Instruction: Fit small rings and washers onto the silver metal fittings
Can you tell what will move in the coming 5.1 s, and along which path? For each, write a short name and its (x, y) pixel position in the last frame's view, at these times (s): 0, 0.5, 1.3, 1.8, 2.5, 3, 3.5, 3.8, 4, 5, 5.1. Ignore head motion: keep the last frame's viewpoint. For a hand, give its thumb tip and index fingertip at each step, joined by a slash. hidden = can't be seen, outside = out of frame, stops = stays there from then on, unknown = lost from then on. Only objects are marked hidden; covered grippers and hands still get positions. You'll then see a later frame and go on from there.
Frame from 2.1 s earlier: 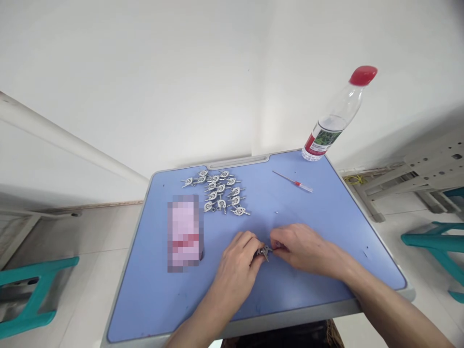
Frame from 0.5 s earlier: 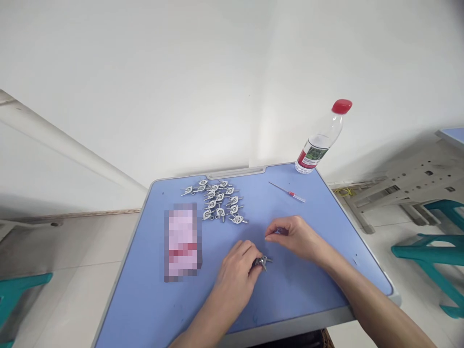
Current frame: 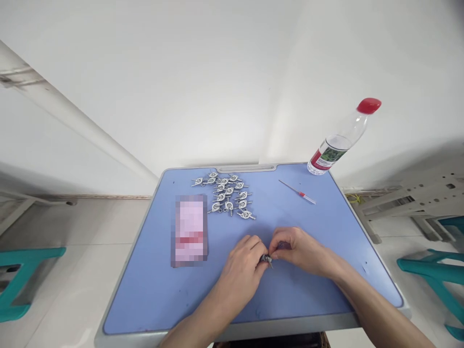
thin metal tool with purple handle: hidden hidden hidden hidden hidden hidden (293, 244) (287, 241) (287, 241) (284, 249) (284, 248)
right hand: (276, 253)/(272, 260) (275, 252)/(273, 255) (276, 254)/(274, 257) (274, 255)/(273, 258) (271, 255)/(276, 257) (272, 249)/(280, 257) (284, 219)/(284, 240) (285, 235)/(282, 245) (281, 242)/(280, 251) (287, 260)/(272, 262) (286, 259)/(272, 263)

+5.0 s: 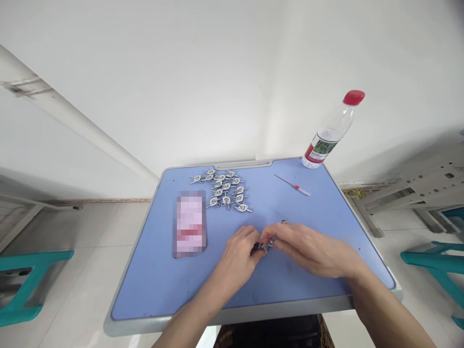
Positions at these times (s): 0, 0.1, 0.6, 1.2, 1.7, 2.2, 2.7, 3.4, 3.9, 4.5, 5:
thin metal tool with purple handle: (276, 235) (276, 234) (273, 238) (279, 232) (279, 233) (283, 230) (279, 223) hidden hidden hidden hidden
left hand: (261, 250)/(265, 250) (262, 249)/(265, 249) (261, 249)/(267, 247) (261, 250)/(268, 249) (263, 250)/(265, 252) (264, 250)/(270, 246) (264, 250)/(272, 241) (264, 252)/(271, 252) (264, 252)/(269, 247) stops
right hand: (278, 245)/(264, 247) (277, 244)/(265, 248) (280, 237)/(262, 241) (280, 240)/(261, 241) (272, 240)/(272, 240) (284, 237)/(270, 241) (267, 224)/(279, 230) (259, 232)/(258, 226) (266, 234)/(266, 231) (264, 228)/(265, 229) (265, 224)/(266, 228)

